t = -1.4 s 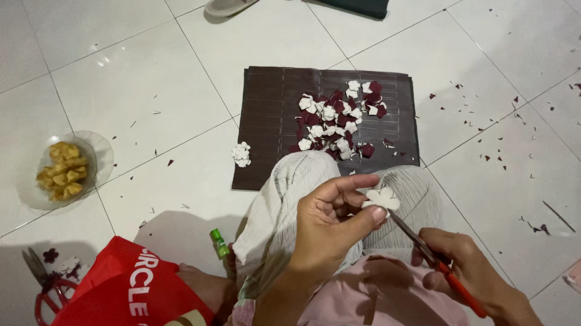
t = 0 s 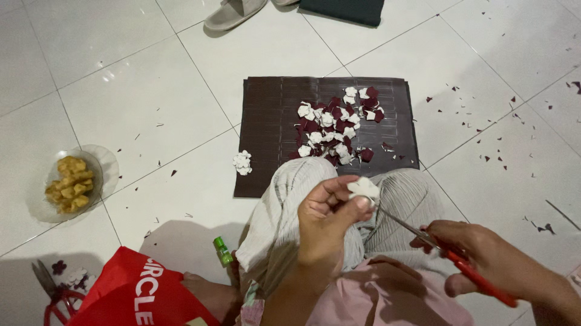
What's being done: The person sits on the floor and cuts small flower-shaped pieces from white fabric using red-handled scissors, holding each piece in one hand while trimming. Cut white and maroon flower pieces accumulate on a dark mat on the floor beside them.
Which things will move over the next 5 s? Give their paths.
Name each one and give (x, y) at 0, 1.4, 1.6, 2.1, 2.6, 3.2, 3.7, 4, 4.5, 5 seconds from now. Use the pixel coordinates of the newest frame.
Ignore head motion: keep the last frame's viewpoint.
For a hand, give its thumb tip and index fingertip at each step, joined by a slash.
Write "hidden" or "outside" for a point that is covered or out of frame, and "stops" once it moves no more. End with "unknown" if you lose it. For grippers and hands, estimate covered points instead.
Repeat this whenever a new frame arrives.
large red-handled scissors: (449, 256) (413, 201) (415, 191) (427, 201) (405, 193) (410, 195) (407, 222) (401, 203) (355, 147) (322, 88)
white and maroon fabric flower: (364, 190) (374, 194) (344, 188) (270, 178) (161, 163) (102, 89) hidden hidden hidden (281, 98)
small green lighter: (222, 251) (222, 251) (222, 251) (199, 215) (167, 164) (125, 143) hidden hidden hidden hidden
left hand: (364, 199)/(359, 183) (381, 204)/(386, 204) (349, 200)/(352, 195) (228, 236)/(226, 231) (173, 157)/(155, 155) (158, 123)/(129, 103) (317, 261)/(309, 254) (290, 253)/(285, 250) (194, 237)/(192, 241) (264, 109)/(260, 93)
right hand: (439, 295)/(421, 250) (392, 202)/(392, 203) (394, 198)/(389, 205) (413, 198)/(405, 197) (385, 193)/(377, 193) (390, 191)/(380, 190) (385, 221)/(375, 222) (374, 206)/(365, 205) (340, 163)/(336, 165) (298, 113)/(296, 113)

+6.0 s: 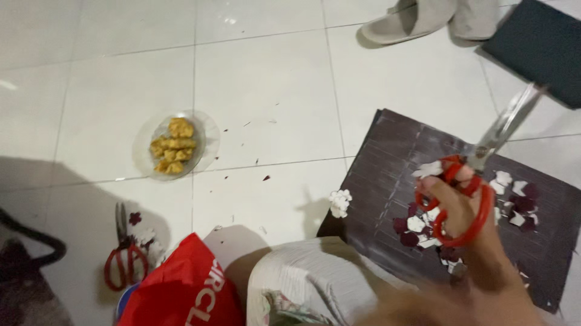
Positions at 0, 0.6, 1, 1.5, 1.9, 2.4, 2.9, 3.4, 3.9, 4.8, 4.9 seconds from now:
large red-handled scissors: (472, 172) (480, 186) (484, 185) (482, 185) (461, 187) (473, 192) (458, 189) (453, 185) (407, 212) stops
white and maroon fabric flower: (428, 169) (411, 189) (415, 185) (415, 179) (397, 169) (420, 182) (414, 185) (378, 160) (349, 147) (355, 149) (355, 148)
left hand: (457, 275)/(454, 229) (410, 190)/(408, 189) (414, 192)/(403, 176) (411, 190)/(414, 177) (395, 183)/(397, 164) (414, 194)/(422, 179) (411, 194)/(415, 174) (379, 174)/(377, 153) (347, 160)/(344, 139) (352, 161)/(351, 139) (353, 160)/(352, 138)
right hand: (429, 184)/(431, 178) (428, 199)/(432, 181) (431, 193)/(434, 180) (431, 195)/(433, 182) (422, 194)/(422, 185) (424, 196)/(424, 190) (422, 201)/(417, 200) (426, 190)/(415, 197) (391, 214)/(390, 211) (394, 224)/(394, 222) (392, 223)/(392, 222)

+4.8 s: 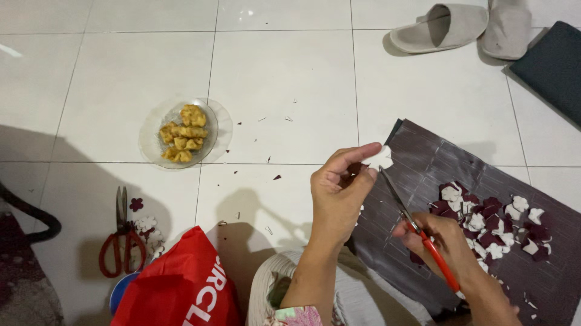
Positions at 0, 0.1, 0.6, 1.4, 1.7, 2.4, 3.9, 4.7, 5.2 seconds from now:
large red-handled scissors: (419, 231) (418, 230) (419, 232) (419, 230) (422, 228) (421, 225) (448, 231) (449, 234) (448, 237)
white and maroon fabric flower: (379, 158) (380, 157) (379, 157) (380, 158) (383, 157) (380, 157) (385, 162) (392, 165) (395, 164)
left hand: (375, 170)/(377, 147) (376, 169)/(378, 147) (375, 170)/(377, 145) (377, 169)/(379, 146) (385, 168)/(383, 146) (378, 167)/(379, 144) (381, 174)/(384, 147) (388, 180)/(390, 149) (391, 180)/(392, 150)
right hand: (404, 238)/(403, 236) (402, 237)/(401, 236) (405, 239)/(407, 244) (406, 235)/(404, 235) (406, 233)/(406, 232) (402, 233)/(406, 228) (425, 248)/(432, 229) (426, 246)/(434, 232) (427, 251)/(432, 237)

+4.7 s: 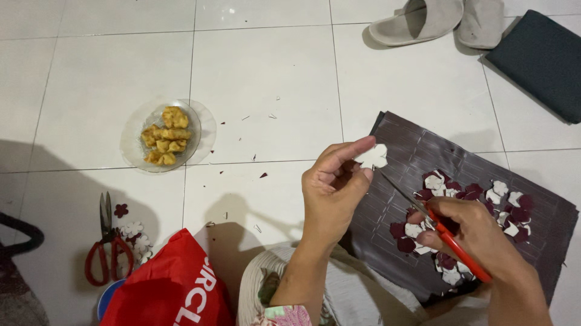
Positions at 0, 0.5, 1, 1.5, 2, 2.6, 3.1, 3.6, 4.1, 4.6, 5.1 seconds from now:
large red-handled scissors: (434, 222) (433, 224) (431, 227) (430, 238) (426, 237) (433, 236) (432, 244) (441, 243) (439, 248) (434, 243) (437, 244)
white and maroon fabric flower: (373, 157) (375, 155) (376, 161) (381, 171) (378, 164) (377, 176) (383, 183) (374, 175) (381, 186) (374, 179) (375, 182)
left hand: (370, 172)/(369, 141) (372, 171)/(372, 141) (373, 177)/(373, 144) (374, 188)/(378, 154) (373, 185)/(376, 162) (369, 193)/(380, 164) (372, 197)/(382, 175) (364, 191)/(378, 170) (370, 203)/(380, 180) (367, 196)/(376, 169) (368, 198)/(377, 169)
right hand: (412, 235)/(420, 220) (413, 239)/(418, 226) (424, 241)/(417, 235) (459, 237)/(405, 252) (456, 237)/(408, 252) (445, 256)/(418, 248) (457, 256)/(410, 244) (437, 262)/(422, 242) (433, 267)/(423, 255) (452, 251)/(418, 261) (450, 257)/(425, 257)

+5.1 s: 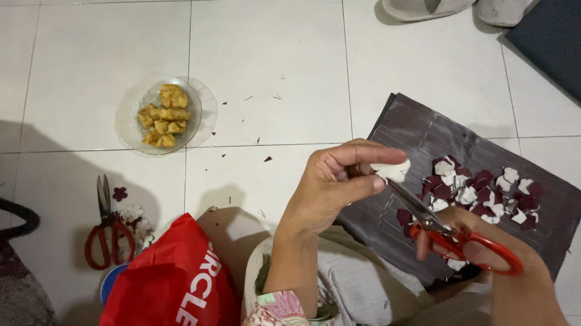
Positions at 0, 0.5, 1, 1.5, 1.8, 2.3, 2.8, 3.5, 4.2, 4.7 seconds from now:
large red-handled scissors: (445, 231) (445, 230) (446, 227) (446, 230) (444, 230) (441, 231) (446, 232) (500, 189) (494, 196) (464, 194)
white and maroon fabric flower: (391, 169) (391, 168) (393, 163) (400, 164) (403, 163) (405, 165) (404, 167) (439, 171) (438, 186) (397, 150)
left hand: (382, 186)/(395, 155) (382, 184)/(393, 155) (384, 179)/(399, 150) (394, 181)/(402, 151) (396, 180)/(403, 151) (394, 180)/(403, 155) (390, 182)/(404, 157) (436, 184)/(429, 139) (437, 196)/(442, 162) (395, 155)/(395, 141)
right hand: (459, 245)/(431, 243) (433, 239)/(432, 243) (430, 228)/(424, 240) (481, 230)/(423, 233) (498, 224)/(436, 248) (486, 221)/(417, 248) (497, 233)/(425, 236) (447, 199)/(446, 189) (446, 202)/(450, 207) (439, 198)/(436, 201)

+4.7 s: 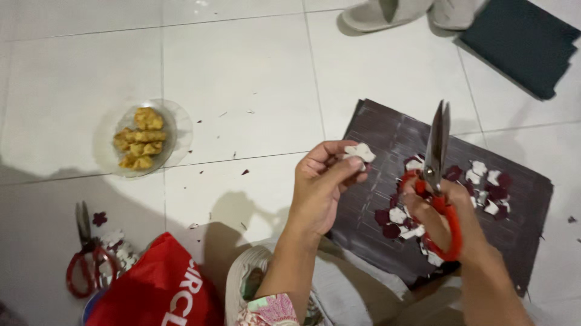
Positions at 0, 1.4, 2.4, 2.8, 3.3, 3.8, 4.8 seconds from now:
large red-handled scissors: (433, 190) (456, 182) (450, 173) (454, 189) (459, 201) (455, 191) (392, 206)
white and maroon fabric flower: (360, 154) (408, 175) (411, 188) (407, 184) (400, 182) (392, 175) (333, 141)
left hand: (358, 159)/(358, 145) (402, 181)/(403, 182) (407, 199)/(418, 177) (400, 192)/(404, 189) (403, 191)/(398, 163) (393, 182)/(393, 163) (339, 147)/(329, 123)
right hand: (411, 196)/(409, 199) (420, 187)/(416, 182) (422, 189)/(412, 193) (419, 185)/(418, 182) (419, 187)/(419, 186) (411, 192)/(415, 179) (374, 216)/(380, 204)

